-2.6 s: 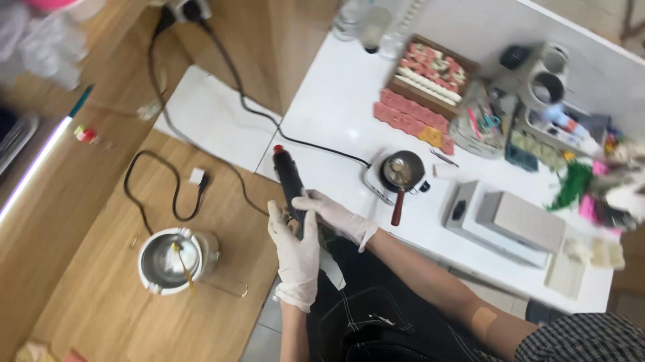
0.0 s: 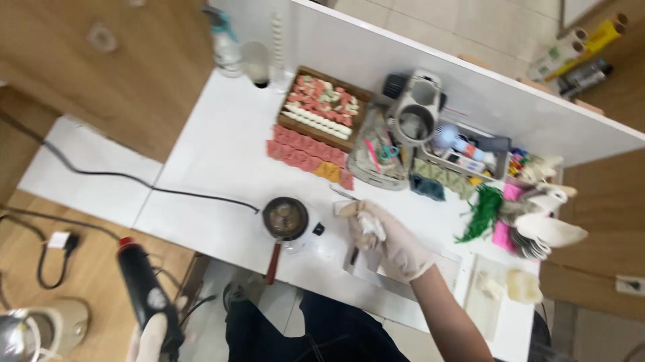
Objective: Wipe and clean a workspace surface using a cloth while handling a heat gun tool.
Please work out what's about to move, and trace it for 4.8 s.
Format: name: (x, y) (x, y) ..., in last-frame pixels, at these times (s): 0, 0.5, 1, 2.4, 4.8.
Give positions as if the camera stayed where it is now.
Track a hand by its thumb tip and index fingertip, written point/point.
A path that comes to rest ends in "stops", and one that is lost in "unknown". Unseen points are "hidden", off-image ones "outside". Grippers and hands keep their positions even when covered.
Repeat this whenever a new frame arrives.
black heat gun with red nozzle: hidden (75, 293) (71, 288) (30, 264) (63, 237)
crumpled white wiping cloth: (370, 226) (179, 327) hidden hidden hidden
right hand: (370, 200)/(350, 213) (164, 300)/(154, 321) (57, 288)/(74, 304) (34, 259)/(65, 271) (51, 243)/(73, 254)

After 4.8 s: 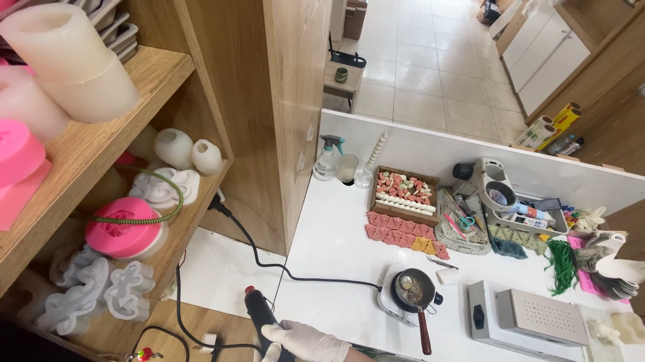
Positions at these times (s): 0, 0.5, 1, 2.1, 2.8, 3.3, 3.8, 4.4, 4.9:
black heat gun with red nozzle: (266, 324) (262, 326) (270, 335) (261, 328) (255, 337) (256, 311) (246, 307) (255, 324) (244, 348)
crumpled white wiping cloth: hidden hidden hidden hidden hidden (285, 323) (306, 306) (303, 312) (288, 311)
right hand: (265, 328)/(269, 342) (261, 328)/(265, 342) (267, 334)/(270, 348) (261, 330)/(266, 344) (255, 323)/(267, 339) (282, 302)/(278, 304) (303, 305)/(300, 305) (293, 318)/(302, 322) (290, 313)/(286, 310)

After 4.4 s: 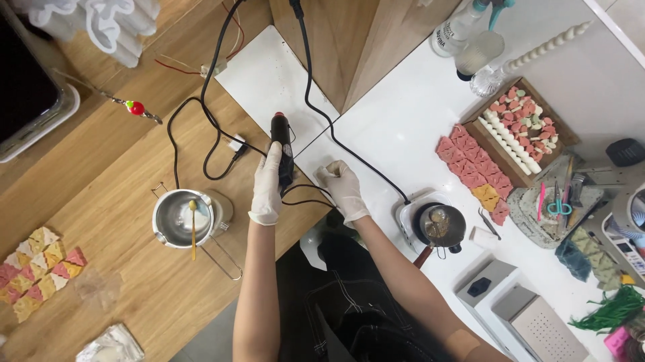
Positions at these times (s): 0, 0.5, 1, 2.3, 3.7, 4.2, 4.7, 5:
black heat gun with red nozzle: (282, 151) (261, 163) (264, 157) (263, 126) (278, 130) stops
crumpled white wiping cloth: (331, 171) (319, 160) (313, 158) stops
left hand: (274, 145)/(283, 147) (256, 155)/(268, 160) (259, 149)/(272, 154) (258, 119)/(263, 118) (273, 125)/(272, 123) stops
right hand: (319, 170)/(324, 178) (320, 163)/(319, 158) (321, 179)/(313, 158) stops

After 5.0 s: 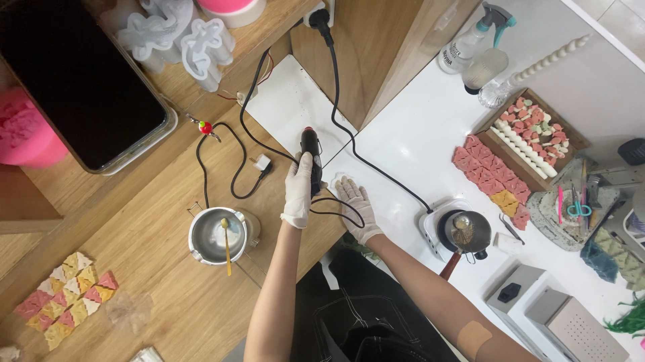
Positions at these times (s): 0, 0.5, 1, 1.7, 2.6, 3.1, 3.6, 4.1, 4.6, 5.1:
black heat gun with red nozzle: (311, 161) (304, 164) (307, 160) (304, 164) (284, 157) (282, 163) (282, 166) (283, 167) (291, 176) (310, 186)
crumpled white wiping cloth: (337, 181) (339, 180) (339, 179) (332, 152) (309, 119) (307, 132) (291, 118) (281, 121) (318, 156) (349, 165)
left hand: (308, 154)/(307, 153) (301, 158)/(305, 157) (304, 155)/(308, 156) (300, 157)/(305, 160) (277, 156)/(274, 159) (274, 159)/(274, 163) (274, 162)/(273, 167) (275, 164)/(275, 167) (283, 173)/(287, 175) (301, 179)/(302, 181)
right hand: (345, 203)/(338, 183) (344, 206)/(339, 182) (346, 203)/(339, 181) (337, 173)/(332, 154) (312, 134)/(306, 120) (312, 144)/(304, 131) (303, 130)/(287, 114) (294, 134)/(280, 118) (324, 166)/(318, 157) (355, 174)/(351, 165)

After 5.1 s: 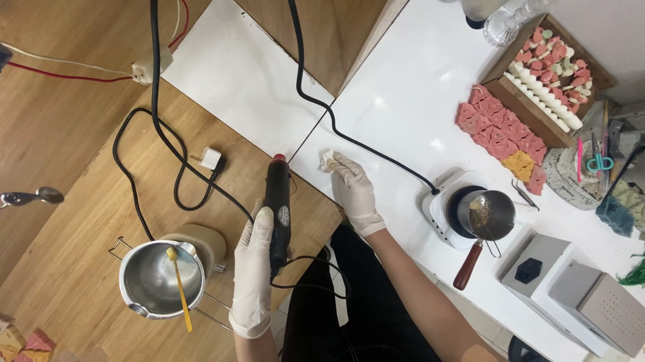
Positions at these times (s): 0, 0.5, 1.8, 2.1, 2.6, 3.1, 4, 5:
black heat gun with red nozzle: (278, 213) (274, 206) (266, 199) (266, 178) (261, 180) (266, 179) (267, 84) (259, 62)
crumpled white wiping cloth: (328, 161) (327, 168) (305, 93) (291, 82) (313, 93) (321, 102) hidden hidden
left hand: (262, 212)/(267, 204) (258, 200)/(271, 199) (249, 199)/(263, 196) (249, 176)/(261, 171) (245, 179)/(261, 181) (249, 177)/(261, 173) (254, 79)/(265, 83) (248, 57)/(261, 60)
right hand: (336, 172)/(330, 160) (336, 174)/(331, 163) (306, 106)/(304, 92) (294, 97)/(289, 79) (330, 97)/(327, 88) (319, 107)/(314, 99) (298, 141)/(295, 121) (299, 135)/(286, 110)

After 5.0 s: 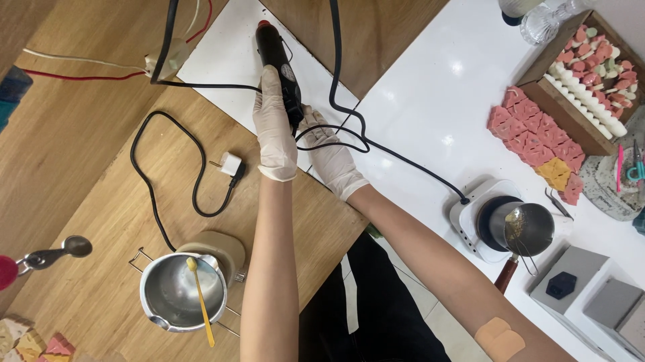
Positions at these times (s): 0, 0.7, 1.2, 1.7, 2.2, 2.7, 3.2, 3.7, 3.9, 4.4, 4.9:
black heat gun with red nozzle: (279, 74) (287, 95) (295, 98) (287, 95) (282, 93) (274, 86) (271, 87) (273, 121) (256, 148) (245, 159) (262, 151)
crumpled white wiping cloth: hidden hidden hidden hidden hidden hidden hidden (299, 105) (263, 66) (262, 45) outside
left hand: (269, 71)/(282, 72) (278, 94)/(290, 91) (283, 99)/(295, 95) (276, 94)/(287, 92) (271, 90)/(286, 93) (264, 84)/(277, 85) (260, 84)/(276, 87) (257, 124)/(279, 123) (238, 157)/(264, 152) (222, 169)/(252, 172) (242, 158)/(265, 154)
right hand: (319, 144)/(306, 118) (314, 138)/(309, 116) (309, 140)/(313, 108) (314, 141)/(308, 118) (307, 128)/(305, 110) (308, 136)/(304, 113) (305, 136)/(302, 112) (305, 130)/(297, 100) (284, 89)/(261, 64) (266, 71)/(259, 43) (238, 27)/outside

